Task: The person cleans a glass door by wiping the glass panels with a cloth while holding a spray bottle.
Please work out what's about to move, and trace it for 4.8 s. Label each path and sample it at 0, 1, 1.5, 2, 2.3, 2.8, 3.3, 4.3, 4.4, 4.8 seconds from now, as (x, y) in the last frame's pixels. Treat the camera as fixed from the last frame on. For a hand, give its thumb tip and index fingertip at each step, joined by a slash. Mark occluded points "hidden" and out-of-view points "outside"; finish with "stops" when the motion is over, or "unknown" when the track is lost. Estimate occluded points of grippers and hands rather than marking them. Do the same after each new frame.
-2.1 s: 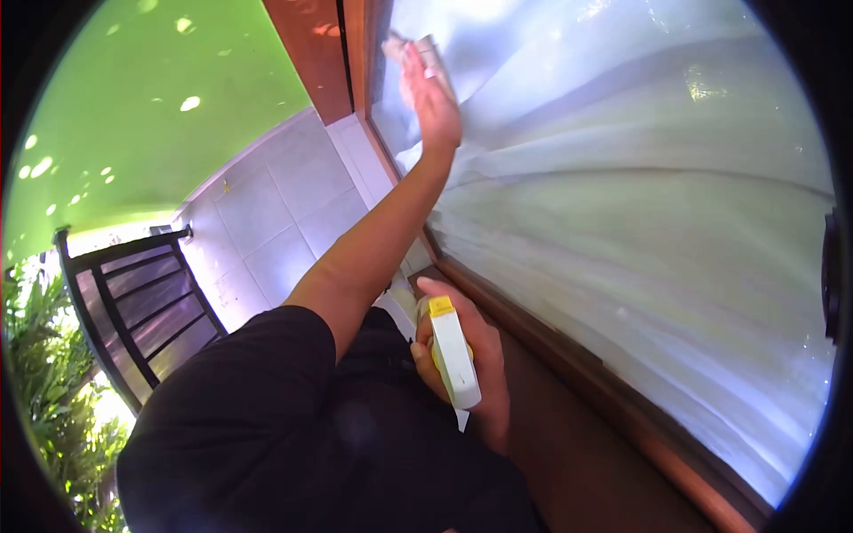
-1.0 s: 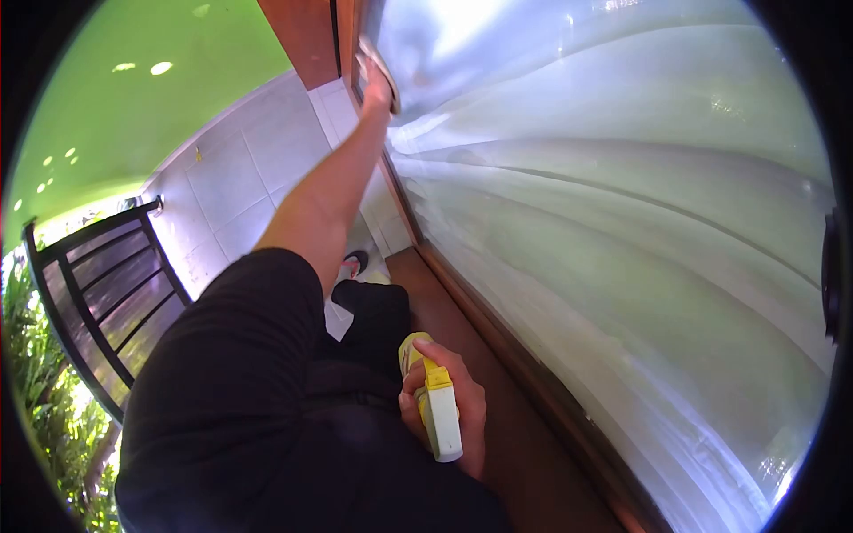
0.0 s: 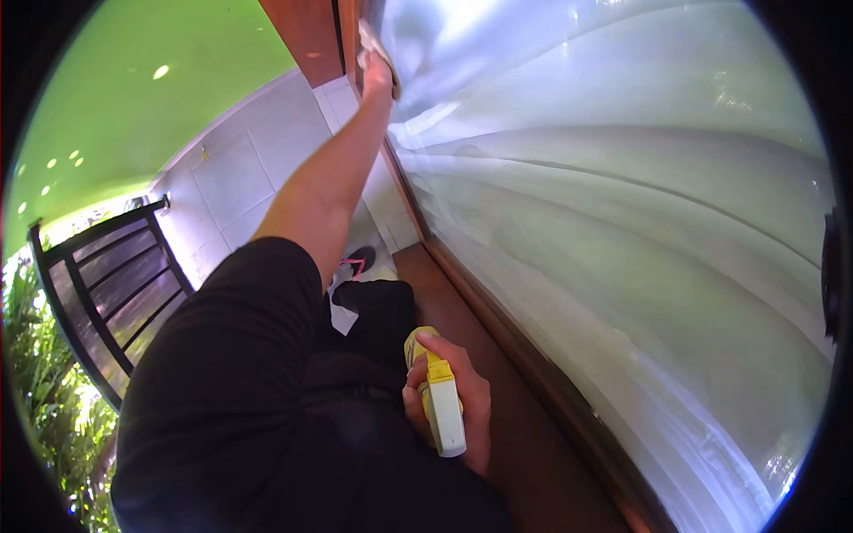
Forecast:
beige cleaning cloth: (376, 53) (429, 38) (417, 82) (422, 112) (418, 52) outside (461, 30) outside outside (394, 52)
yellow and white spray bottle: (440, 400) (433, 409) (433, 401) (431, 403) (422, 405) (411, 408) (404, 413) (418, 401) stops
left hand: (371, 49)/(373, 52) (397, 17)/(429, 25) (413, 81)/(405, 80) (449, 128)/(438, 120) (441, 71)/(463, 82) outside (507, 96)/(480, 48) outside outside (412, 58)/(412, 71)
right hand: (411, 384)/(421, 338) (403, 391)/(409, 339) (403, 382)/(410, 330) (398, 386)/(403, 334) (391, 386)/(397, 334) (387, 391)/(386, 340) (375, 408)/(375, 346) (392, 384)/(392, 332) stops

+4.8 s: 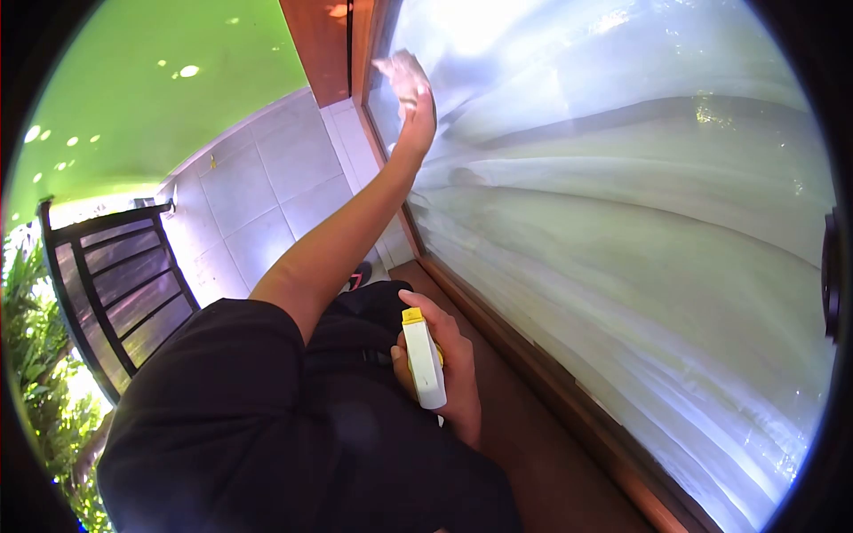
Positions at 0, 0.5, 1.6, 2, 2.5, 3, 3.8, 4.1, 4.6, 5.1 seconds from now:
beige cleaning cloth: (407, 80) (555, 22) (529, 24) (414, 26) (540, 28) outside hidden hidden hidden hidden
yellow and white spray bottle: (422, 358) (420, 358) (412, 359) (406, 357) (421, 350) (428, 330) (320, 370) (328, 371) (330, 363) (338, 367)
left hand: (422, 86)/(419, 97) (599, 50)/(579, 31) (558, 46)/outside (444, 29)/(432, 26) (539, 61)/(524, 73) (465, 2)/(444, 1) unknown
right hand: (400, 350)/(407, 297) (397, 351)/(405, 297) (388, 358)/(397, 296) (387, 355)/(397, 295) (398, 347)/(405, 294) (394, 343)/(412, 284) (319, 402)/(279, 336) (330, 403)/(289, 344) (329, 398)/(295, 332) (334, 402)/(299, 332)

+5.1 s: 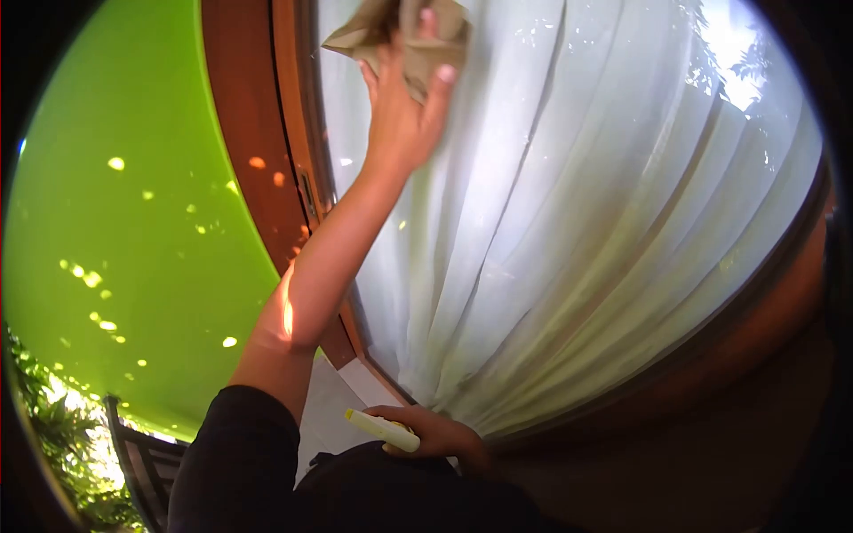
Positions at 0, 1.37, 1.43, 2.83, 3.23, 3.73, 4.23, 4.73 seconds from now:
beige cleaning cloth: (407, 33) (304, 94) (308, 58) (342, 90) (321, 188) (419, 138) (511, 208) (364, 168)
left hand: (459, 70)/(433, 16) (306, 73)/(317, 84) (308, 57)/(321, 67) (380, 123)/(370, 95) (342, 184)/(347, 186) (466, 181)/(443, 143) (527, 285)/(532, 228) (396, 189)/(394, 179)

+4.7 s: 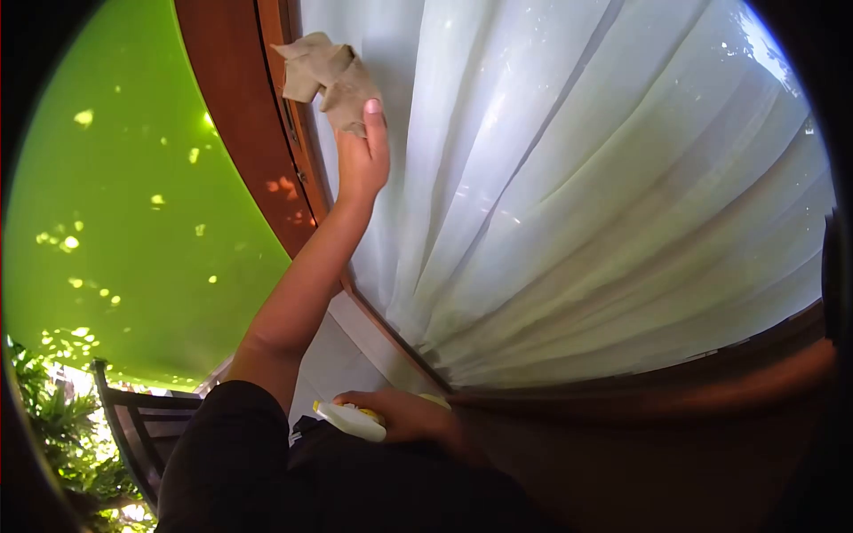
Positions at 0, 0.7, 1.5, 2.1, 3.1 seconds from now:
beige cleaning cloth: (331, 80) (356, 138) (362, 112) (286, 118) (303, 159)
left hand: (374, 106)/(373, 93) (398, 163)/(393, 149) (405, 122)/(370, 101) (310, 126)/(310, 112) (308, 159)/(322, 157)

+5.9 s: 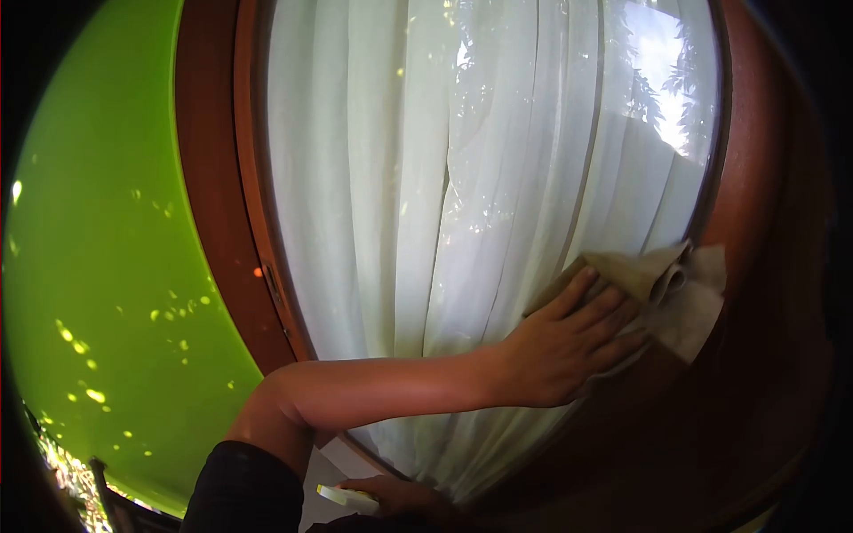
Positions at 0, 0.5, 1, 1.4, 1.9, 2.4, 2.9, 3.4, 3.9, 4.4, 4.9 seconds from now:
beige cleaning cloth: (646, 296) (611, 224) (499, 143) (625, 261) (583, 280) (370, 230) (287, 240) (345, 266) (509, 305) (357, 299) (287, 281)
left hand: (598, 376)/(637, 333) (566, 303)/(600, 248) (518, 67)/(502, 31) (582, 307)/(613, 278) (533, 340)/(560, 305) (382, 216)/(367, 179) (306, 242)/(319, 250) (359, 278)/(364, 263) (477, 385)/(498, 352) (386, 333)/(373, 295) (310, 293)/(308, 278)

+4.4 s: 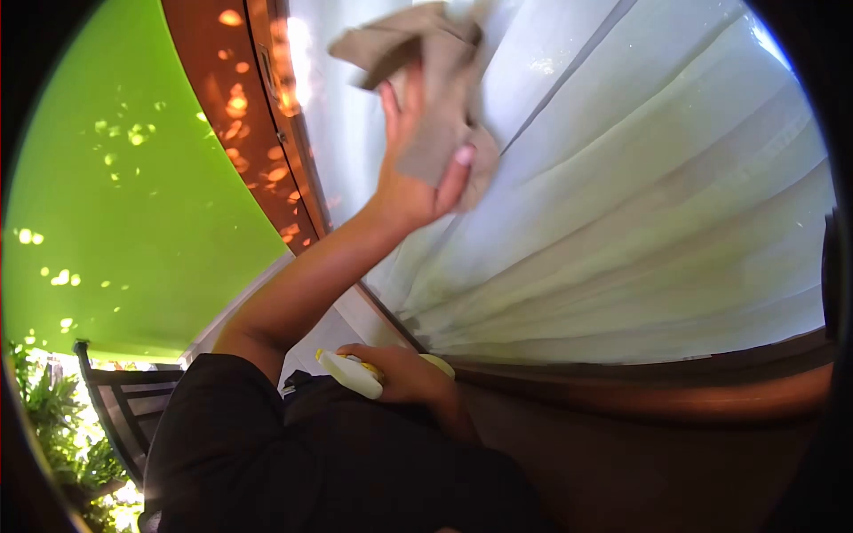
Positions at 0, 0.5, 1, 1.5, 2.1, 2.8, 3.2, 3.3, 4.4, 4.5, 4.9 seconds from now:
beige cleaning cloth: (437, 87) (310, 55) (278, 69) (331, 61) (556, 133) (375, 112) (300, 108) (301, 108) (348, 169) (359, 172) (471, 162)
left hand: (471, 149)/(463, 87) (345, 73)/(344, 54) (303, 86)/(299, 69) (352, 72)/(352, 65) (554, 226)/(576, 170) (418, 141)/(409, 116) (299, 116)/(311, 107) (299, 111)/(311, 103) (367, 176)/(378, 178) (384, 186)/(392, 184) (491, 203)/(482, 152)

